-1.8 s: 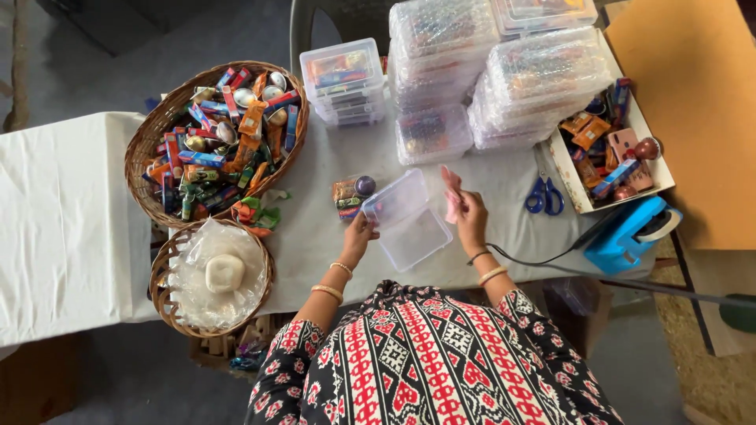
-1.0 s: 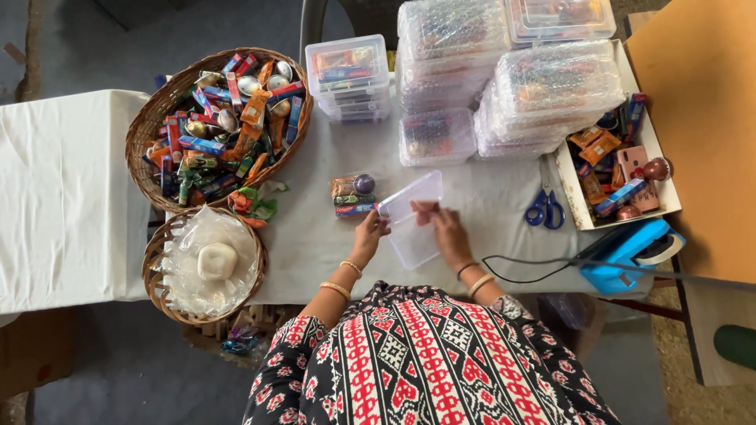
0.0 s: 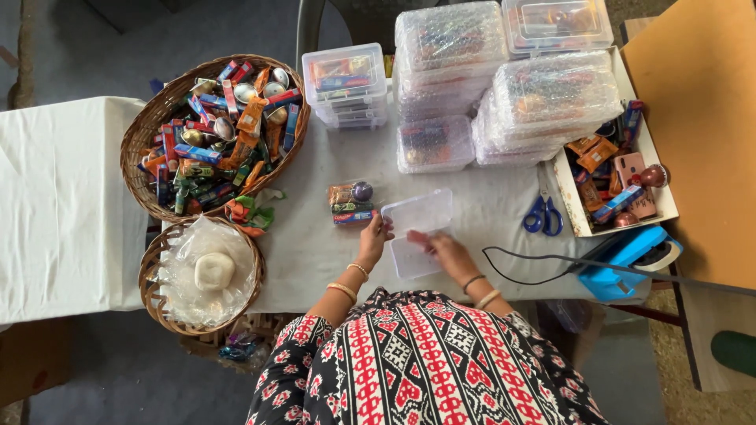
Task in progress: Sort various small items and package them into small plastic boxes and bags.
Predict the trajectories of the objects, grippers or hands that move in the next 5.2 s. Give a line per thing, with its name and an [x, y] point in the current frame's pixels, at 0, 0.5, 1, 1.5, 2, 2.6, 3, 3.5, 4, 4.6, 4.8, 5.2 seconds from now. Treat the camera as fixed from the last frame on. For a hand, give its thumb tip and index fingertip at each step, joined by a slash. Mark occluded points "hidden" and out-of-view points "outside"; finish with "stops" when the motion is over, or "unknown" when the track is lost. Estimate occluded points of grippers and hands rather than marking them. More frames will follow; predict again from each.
clear plastic box with hinged lid: [418, 234] [422, 223] [424, 230] [424, 232] [408, 215] stops
pink cloth: [419, 238] [483, 207] stops
clear packet of small colorful items: [351, 202] [350, 196] [359, 204] [358, 209] [345, 222] [403, 229] [408, 225] [407, 226] [407, 226] [404, 227] stops
left hand: [388, 224]/[389, 220] [370, 204]/[373, 189] [369, 182]/[367, 177] [368, 187]/[366, 188] [351, 191]/[348, 198] [422, 203]/[414, 206] [409, 215]/[407, 203] [404, 244]/[395, 208] [398, 245]/[394, 210] [397, 245]/[389, 211] [395, 239]/[387, 211] [380, 193]/[356, 170]
right hand: [430, 247]/[425, 247] [464, 228]/[473, 209] [452, 257]/[460, 236] [453, 255]/[459, 239] [434, 238]/[441, 222] [434, 239]/[436, 219] [443, 227]/[447, 213] [420, 242]/[416, 207] [428, 237]/[420, 210] [427, 221]/[421, 214] [428, 224]/[426, 212] [430, 232]/[437, 222]

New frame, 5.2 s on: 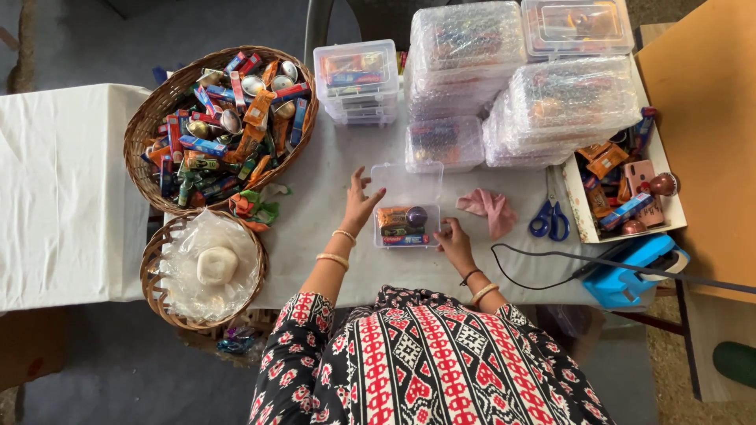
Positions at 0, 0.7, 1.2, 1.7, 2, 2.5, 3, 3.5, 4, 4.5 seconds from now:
clear plastic box with hinged lid: [408, 213] [404, 222] [403, 224] [386, 207] [348, 141] [360, 69] stops
clear packet of small colorful items: [403, 226] [402, 224] [402, 224] [385, 208] [349, 144] [359, 71] stops
left hand: [385, 192]/[361, 168] [390, 255]/[388, 232] [380, 239]/[371, 224] [354, 224]/[350, 209] [317, 169]/[309, 156] [328, 83]/[321, 73] [332, 84]/[316, 75] [335, 100]/[322, 92] [371, 278]/[366, 249] [292, 220]/[290, 219]
right hand: [434, 233]/[441, 222] [444, 225]/[438, 223] [428, 236]/[437, 222] [446, 229]/[440, 222] [442, 257]/[443, 238] stops

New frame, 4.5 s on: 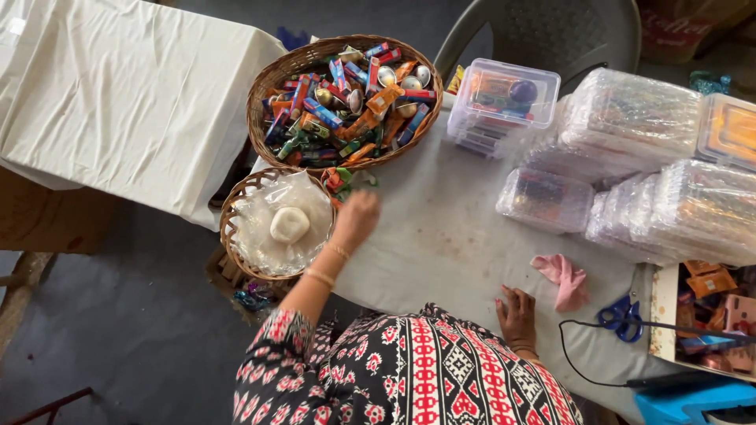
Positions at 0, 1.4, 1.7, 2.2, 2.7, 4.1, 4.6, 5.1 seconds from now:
pink cloth: [561, 279] [538, 260] [438, 268] [454, 278] [434, 277] [502, 305] [437, 244] [448, 290]
miniature dark green bottle: hidden [420, 256] [447, 256] [444, 282] [443, 243] [433, 221] stops
miniature blue toothpaste box: [323, 113] [323, 113] [323, 113] [323, 113] [323, 113] hidden [435, 237] [417, 210]
left hand: [375, 207]/[373, 206] [411, 265]/[415, 254] [439, 263]/[447, 259] [450, 282]/[451, 289] [439, 258]/[440, 245] [369, 137]/[367, 122] [443, 249]/[446, 231] [423, 214]/[426, 194]
right hand: [498, 301]/[502, 286] [532, 257]/[534, 250] [444, 273]/[437, 263] [460, 259]/[458, 266] [448, 259]/[438, 251] [503, 298]/[511, 285] [437, 229]/[432, 213] [452, 285]/[448, 264]

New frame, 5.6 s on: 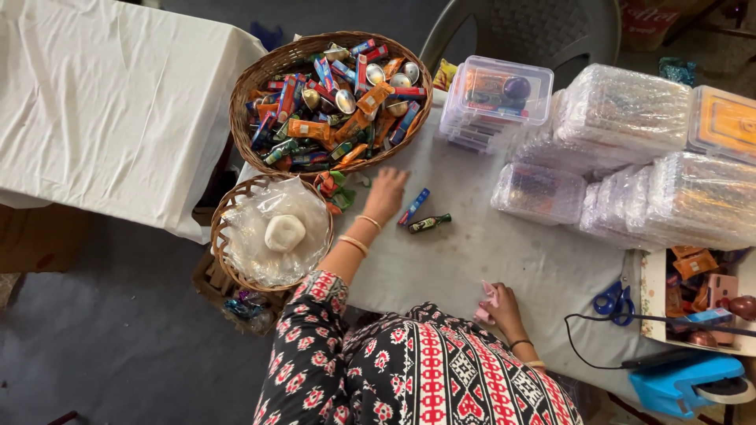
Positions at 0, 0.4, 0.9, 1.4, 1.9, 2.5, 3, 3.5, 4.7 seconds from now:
pink cloth: [488, 302] [487, 301] [487, 301] [435, 257] [464, 269] [487, 292] [485, 289] [486, 289] [495, 282]
miniature orange biscuit packet: hidden hidden [315, 130] [383, 208] [445, 280] [435, 241] stops
small round brown and gold pot: [311, 99] [311, 99] [311, 99] [311, 99] [311, 99] [311, 99] [311, 99] [309, 89] [413, 267]
left hand: [396, 189]/[406, 170] [308, 133]/[307, 118] [341, 145]/[339, 141] [433, 254]/[442, 251] [449, 272]/[456, 272] [422, 230]/[421, 219] [335, 114]/[330, 96] [333, 112]/[324, 98] [410, 257]/[415, 252]
right hand: [481, 302]/[490, 286] [479, 302]/[490, 287] [479, 300]/[489, 285] [442, 257]/[438, 240] [467, 262]/[461, 252] [489, 292]/[495, 270] [490, 291]/[495, 270] [490, 293]/[495, 271] [494, 280]/[494, 264]

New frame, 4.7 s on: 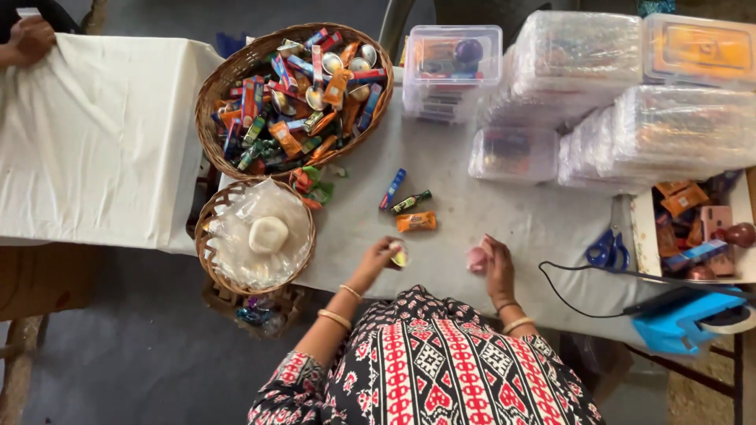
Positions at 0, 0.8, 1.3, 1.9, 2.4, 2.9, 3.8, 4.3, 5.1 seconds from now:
pink cloth: [478, 257] [454, 256] [490, 288] [517, 269] [528, 257] stops
small round brown and gold pot: [398, 255] [441, 254] [412, 183] [406, 191] stops
rounded white weight: [268, 235] [268, 235] [268, 235] [268, 235] [268, 235] [268, 235] [263, 244] [268, 208] [260, 234]
small transparent plastic bag: hidden hidden hidden hidden hidden hidden hidden [257, 243] [254, 263]
left hand: [396, 246]/[401, 240] [444, 262]/[448, 246] [414, 204]/[422, 182] [354, 269]/[358, 254] [257, 242]/[242, 229] [254, 224]/[245, 222] [240, 230]/[237, 227] [237, 264]/[242, 259] [230, 270]/[236, 269]
right hand: [480, 255]/[478, 239] [455, 258]/[441, 252] [493, 290]/[499, 277] [510, 271]/[516, 246] [471, 266]/[475, 244] [396, 245]/[390, 229] [275, 266]/[253, 232] [262, 229]/[269, 190] [266, 234]/[257, 218]

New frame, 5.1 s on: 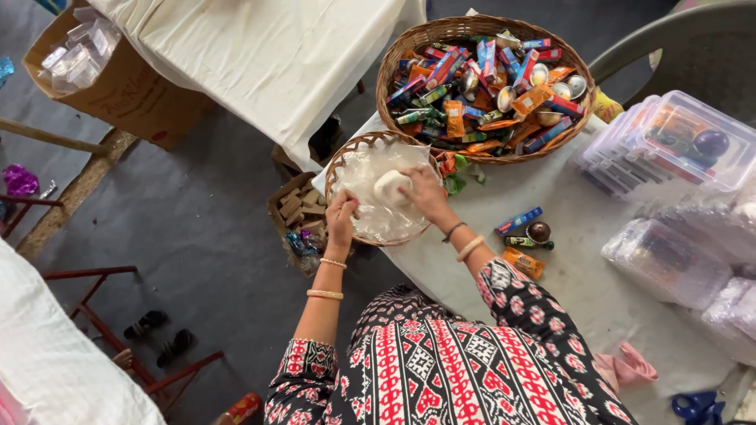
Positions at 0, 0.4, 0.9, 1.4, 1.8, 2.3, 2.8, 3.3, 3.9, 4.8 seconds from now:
small transparent plastic bag: [378, 210] [468, 217] [567, 271] [584, 275] [577, 277] [580, 278] [593, 285] [582, 289] [571, 303] [525, 307]
left hand: [355, 204]/[360, 206] [433, 191]/[430, 193] [540, 236]/[531, 235] [560, 248]/[551, 246] [555, 245]/[549, 248] [554, 249]/[549, 250] [561, 259]/[556, 260] [560, 259]/[560, 268] [560, 307]/[581, 264] [500, 313]/[542, 279]
right hand: [400, 191]/[400, 173] [516, 225]/[490, 203] [611, 287]/[618, 277] [580, 308]/[577, 305] [595, 319]/[589, 317] [594, 320]/[590, 316] [627, 321]/[622, 311] [616, 317]/[599, 304] [620, 321]/[568, 305] [574, 298]/[535, 311]

